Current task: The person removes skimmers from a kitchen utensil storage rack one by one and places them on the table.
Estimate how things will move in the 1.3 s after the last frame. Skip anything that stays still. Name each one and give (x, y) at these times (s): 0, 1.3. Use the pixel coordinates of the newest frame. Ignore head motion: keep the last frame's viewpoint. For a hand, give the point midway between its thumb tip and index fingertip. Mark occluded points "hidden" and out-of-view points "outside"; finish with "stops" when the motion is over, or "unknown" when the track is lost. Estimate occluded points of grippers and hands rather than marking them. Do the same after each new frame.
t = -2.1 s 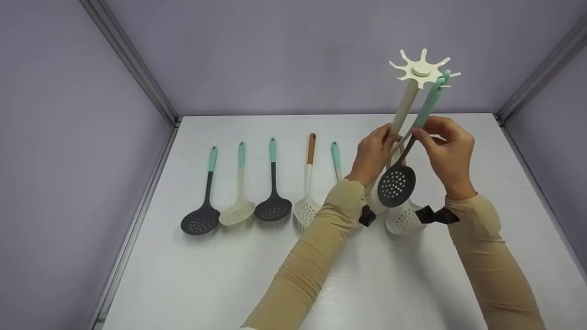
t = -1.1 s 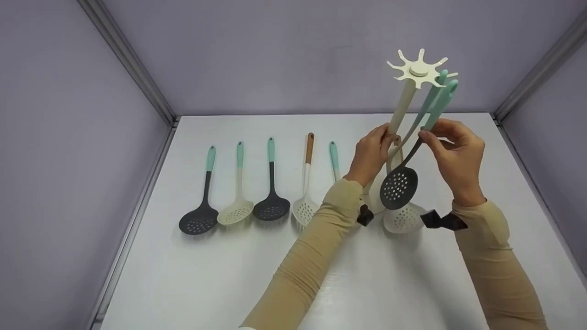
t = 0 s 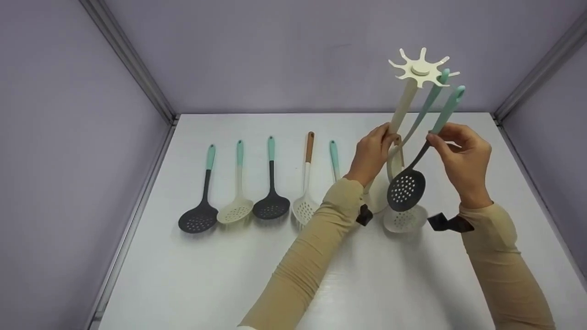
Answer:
black skimmer with mint handle: (425, 148) (441, 151)
right hand: (431, 131) (446, 134)

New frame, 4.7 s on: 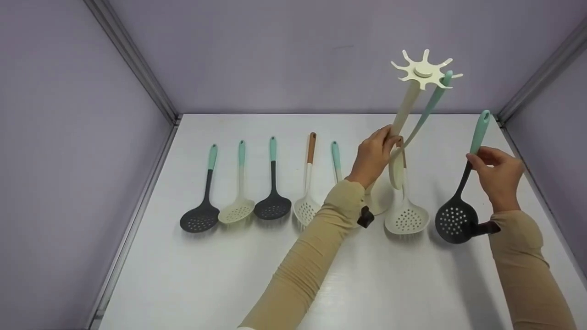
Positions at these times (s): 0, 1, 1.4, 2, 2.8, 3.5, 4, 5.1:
black skimmer with mint handle: (465, 177) (458, 184) (454, 186) (453, 187) (448, 188) (444, 189) stops
right hand: (469, 150) (460, 155) (456, 155) (455, 157) (448, 158) (442, 161) (439, 163) (438, 169)

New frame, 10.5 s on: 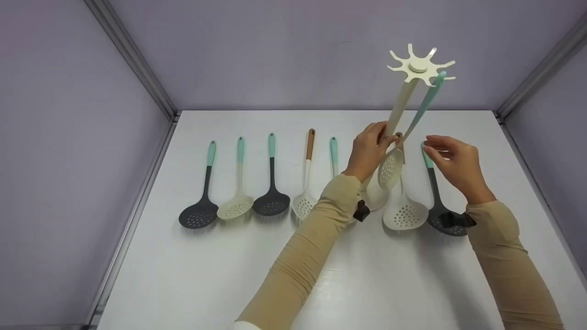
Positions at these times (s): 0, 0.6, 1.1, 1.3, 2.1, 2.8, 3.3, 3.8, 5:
cream skimmer with mint handle: (409, 131) (409, 131) (409, 131) (409, 131) (408, 130) (410, 132) (409, 132) (411, 134) (434, 138)
right hand: (424, 141) (421, 139) (415, 132) (412, 128) (408, 121) (409, 121) (410, 122) (410, 122) (432, 125)

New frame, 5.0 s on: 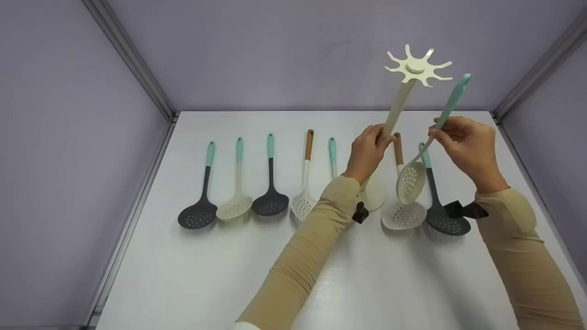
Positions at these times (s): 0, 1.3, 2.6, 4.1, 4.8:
cream skimmer with mint handle: (431, 138) (440, 148) (465, 150) (477, 153) (486, 155)
left hand: (392, 132) (391, 132) (388, 133) (325, 177) (312, 183)
right hand: (430, 126) (440, 134) (467, 136) (477, 139) (486, 140)

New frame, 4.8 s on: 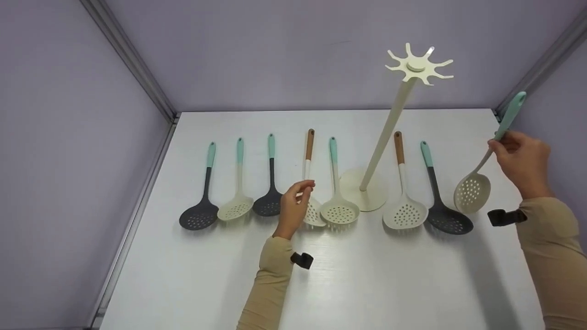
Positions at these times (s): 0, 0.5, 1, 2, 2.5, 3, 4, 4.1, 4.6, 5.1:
cream skimmer with mint handle: (489, 153) (492, 159) (495, 166) (493, 179) (491, 181) (489, 185) (479, 187) (478, 188) (474, 186) (467, 187)
left hand: (313, 183) (310, 184) (300, 184) (295, 186) (294, 188) stops
right hand: (489, 138) (493, 143) (496, 150) (489, 159) (488, 160) (487, 163) (473, 168) (472, 169) (471, 175) (469, 177)

